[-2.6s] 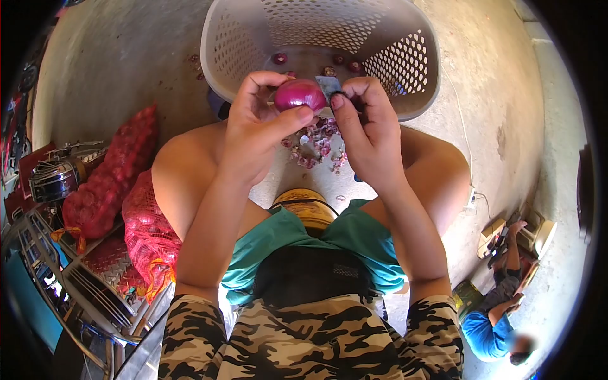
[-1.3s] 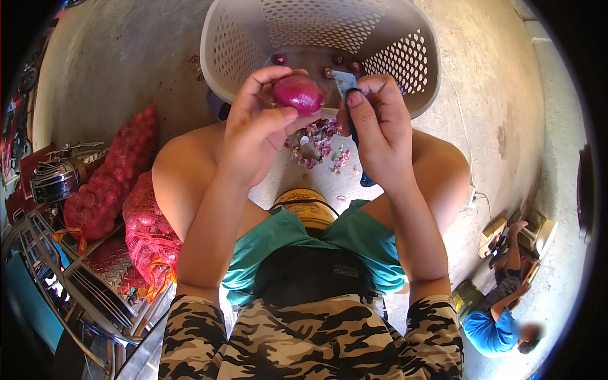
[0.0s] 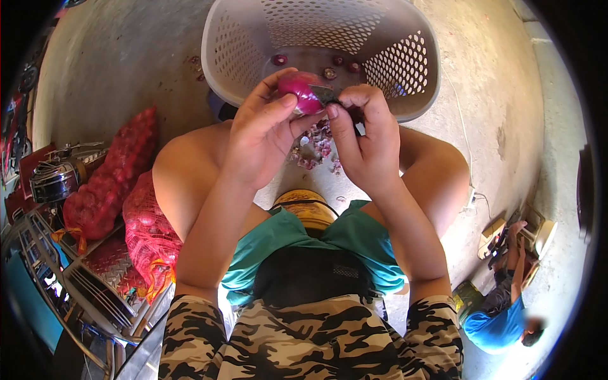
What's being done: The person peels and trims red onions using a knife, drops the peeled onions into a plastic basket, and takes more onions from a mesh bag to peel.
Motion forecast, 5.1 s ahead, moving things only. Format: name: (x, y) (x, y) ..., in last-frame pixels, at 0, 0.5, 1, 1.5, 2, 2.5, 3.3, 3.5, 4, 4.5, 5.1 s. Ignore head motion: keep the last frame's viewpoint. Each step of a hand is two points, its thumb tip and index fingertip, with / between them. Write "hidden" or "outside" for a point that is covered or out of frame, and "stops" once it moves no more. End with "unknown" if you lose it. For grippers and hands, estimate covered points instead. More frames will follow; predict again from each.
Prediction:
small knife with a blue handle: (337, 99) (343, 97) (341, 92) (340, 94) (360, 128) (370, 133) (351, 107) (353, 108) (350, 107) (340, 121) (338, 121)
glossy peeled red onion: (300, 94) (301, 92) (307, 95) (310, 100) (293, 92) (296, 93) (296, 94) (295, 94) (296, 95) (295, 94) (296, 70)
left hand: (280, 93)/(300, 70) (279, 94)/(296, 68) (293, 102)/(303, 67) (291, 101)/(308, 70) (270, 87)/(292, 64) (275, 86)/(293, 64) (274, 86)/(291, 66) (275, 86)/(291, 66) (278, 87)/(293, 68) (280, 87)/(292, 68) (280, 83)/(279, 63)
right hand: (327, 112)/(343, 102) (330, 108)/(351, 100) (332, 100)/(349, 95) (339, 102)/(349, 99) (365, 81)/(353, 93) (364, 89)/(363, 81) (336, 116)/(348, 100) (353, 100)/(346, 108) (339, 120)/(352, 108) (345, 129)/(346, 118) (337, 140)/(346, 127)

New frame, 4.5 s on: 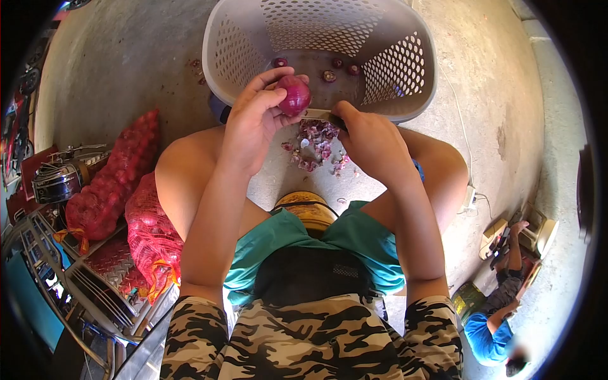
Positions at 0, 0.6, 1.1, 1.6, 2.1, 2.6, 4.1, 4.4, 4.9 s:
small knife with a blue handle: (337, 122) (335, 122) (320, 138) (315, 141) (315, 142) (315, 141) (375, 29) (356, 52) (351, 54)
glossy peeled red onion: (292, 95) (292, 72) (292, 72) (292, 72) (292, 72) (292, 72) hidden hidden hidden
red onion with patchy dry skin: hidden hidden hidden hidden hidden (172, 268) (328, 30) (320, 51) (318, 50)
left hand: (278, 88)/(290, 71) (278, 85)/(277, 66) (177, 262)/(176, 258) (175, 241)/(166, 231) (171, 257)/(162, 245) (179, 267)/(173, 263) (317, 43)/outside (316, 82)/(321, 22) (308, 76)/(320, 21)
right hand: (342, 129)/(343, 118) (335, 140)/(344, 127) (336, 150)/(331, 138) (325, 153)/(327, 143) (323, 150)/(326, 143) (322, 149)/(327, 141) (346, 50)/(353, 49) (327, 84)/(337, 68) (334, 76)/(340, 67)

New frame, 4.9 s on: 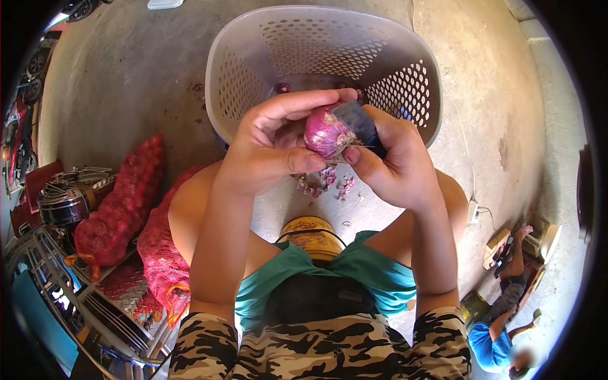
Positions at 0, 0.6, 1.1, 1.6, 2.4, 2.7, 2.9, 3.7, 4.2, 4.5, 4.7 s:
small knife with a blue handle: (361, 125) (352, 127) (348, 129) (348, 125) (342, 123) (337, 127) (333, 113) (334, 130) (330, 149) (336, 167) (327, 177)
red onion with patchy dry skin: (330, 132) (325, 134) (325, 135) (326, 132) (327, 128) (325, 130) (322, 123) (324, 126) (310, 121) (280, 112) (279, 115)
right hand: (344, 155)/(350, 136) (338, 156)/(352, 147) (340, 157)/(350, 149) (340, 153)/(347, 149) (340, 145)/(347, 150) (337, 145)/(343, 150) (339, 134)/(342, 143) (323, 152)/(338, 145) (335, 166)/(344, 169) (343, 174)/(354, 177) (333, 186)/(345, 178)

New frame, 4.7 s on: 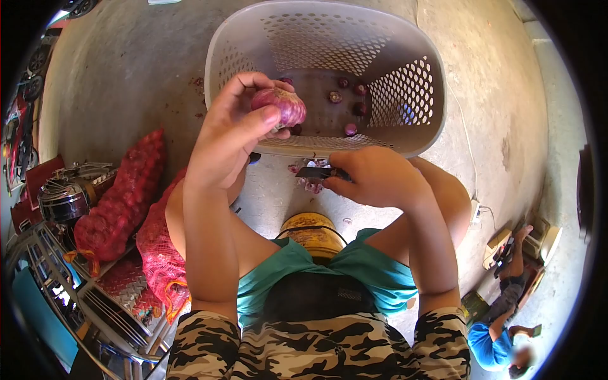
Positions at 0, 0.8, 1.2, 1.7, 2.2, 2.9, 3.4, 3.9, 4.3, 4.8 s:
small knife with a blue handle: (328, 173) (364, 111) (340, 122) (331, 123) (346, 123) (329, 123) (300, 121) (306, 115) (298, 160) (340, 169)
red onion with patchy dry skin: (279, 108) (296, 114) (312, 129) (313, 126) (302, 117) (307, 122) (298, 114) (301, 113) (286, 107) (264, 98)
left hand: (270, 104)/(274, 74) (267, 83)/(309, 89) (285, 91)/(331, 100) (288, 97)/(328, 97) (272, 88)/(316, 88) (281, 94)/(321, 93) (265, 95)/(305, 87) (261, 102)/(298, 84) (240, 93)/(282, 75) (242, 88)/(263, 66)
right hand: (334, 183)/(347, 174) (342, 145)/(359, 126) (325, 142)/(345, 135) (323, 142)/(341, 135) (324, 159)/(350, 131) (312, 149)/(339, 124) (298, 140)/(325, 124) (306, 133)/(319, 133) (309, 162)/(314, 161) (335, 171)/(351, 171)

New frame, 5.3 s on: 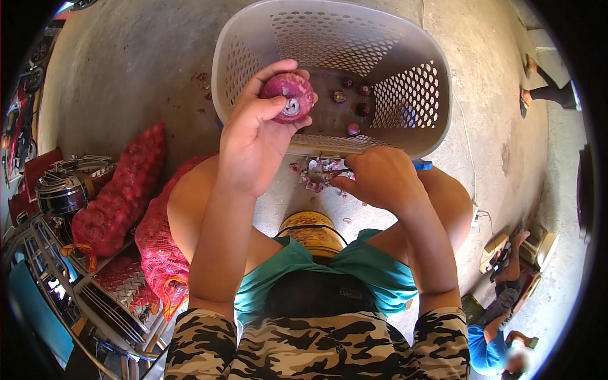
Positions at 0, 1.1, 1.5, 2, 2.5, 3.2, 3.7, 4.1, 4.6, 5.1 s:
small knife with a blue handle: (344, 171) (373, 137) (369, 132) (367, 131) (371, 134) (383, 163) (377, 174) (372, 158) (369, 134) (357, 136)
red onion with patchy dry skin: (287, 97) (292, 107) (309, 106) (312, 109) (312, 113) (332, 143) (330, 154) (313, 147) (311, 98) (316, 99)
left hand: (275, 96)/(291, 63) (295, 117)/(303, 79) (319, 132)/(316, 80) (320, 134)/(316, 81) (312, 127)/(315, 79) (293, 135)/(353, 94) (262, 134)/(371, 106) (249, 126)/(351, 88) (317, 127)/(297, 57) (330, 136)/(300, 59)
right hand: (340, 180)/(360, 174) (372, 146)/(381, 139) (370, 141)/(381, 129) (366, 140)/(376, 128) (371, 142)/(378, 132) (385, 174)/(377, 155) (376, 182)/(367, 161) (375, 168)/(367, 150) (375, 143)/(379, 135) (363, 144)/(364, 145)

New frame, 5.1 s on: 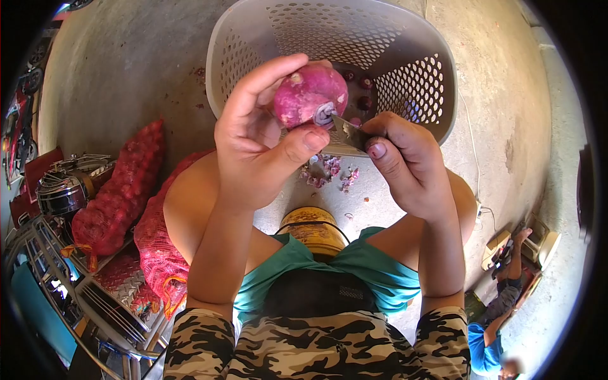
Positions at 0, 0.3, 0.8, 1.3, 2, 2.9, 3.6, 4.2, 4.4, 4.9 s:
small knife with a blue handle: (357, 136) (359, 134) (360, 131) (362, 129) (355, 130) (360, 127) (410, 136) (382, 129) (387, 127) (425, 119)
red onion with patchy dry skin: (311, 97) (309, 97) (309, 97) (311, 99) (311, 100) (312, 99) (335, 116) (342, 125) (343, 127) (349, 129)
left hand: (326, 139)/(293, 52) (322, 138)/(290, 51) (326, 139)/(291, 53) (327, 132)/(292, 59) (326, 136)/(291, 59) (325, 124)/(300, 61) (351, 153)/(332, 83) (351, 156)/(349, 97) (352, 154)/(348, 95) (344, 146)/(352, 90)
right hand: (364, 146)/(366, 145) (366, 144)/(367, 146) (367, 139)/(370, 151) (368, 135)/(369, 147) (363, 136)/(368, 151) (368, 123)/(368, 157) (367, 132)/(372, 114) (366, 143)/(375, 115) (367, 143)/(374, 117) (397, 131)/(392, 123)

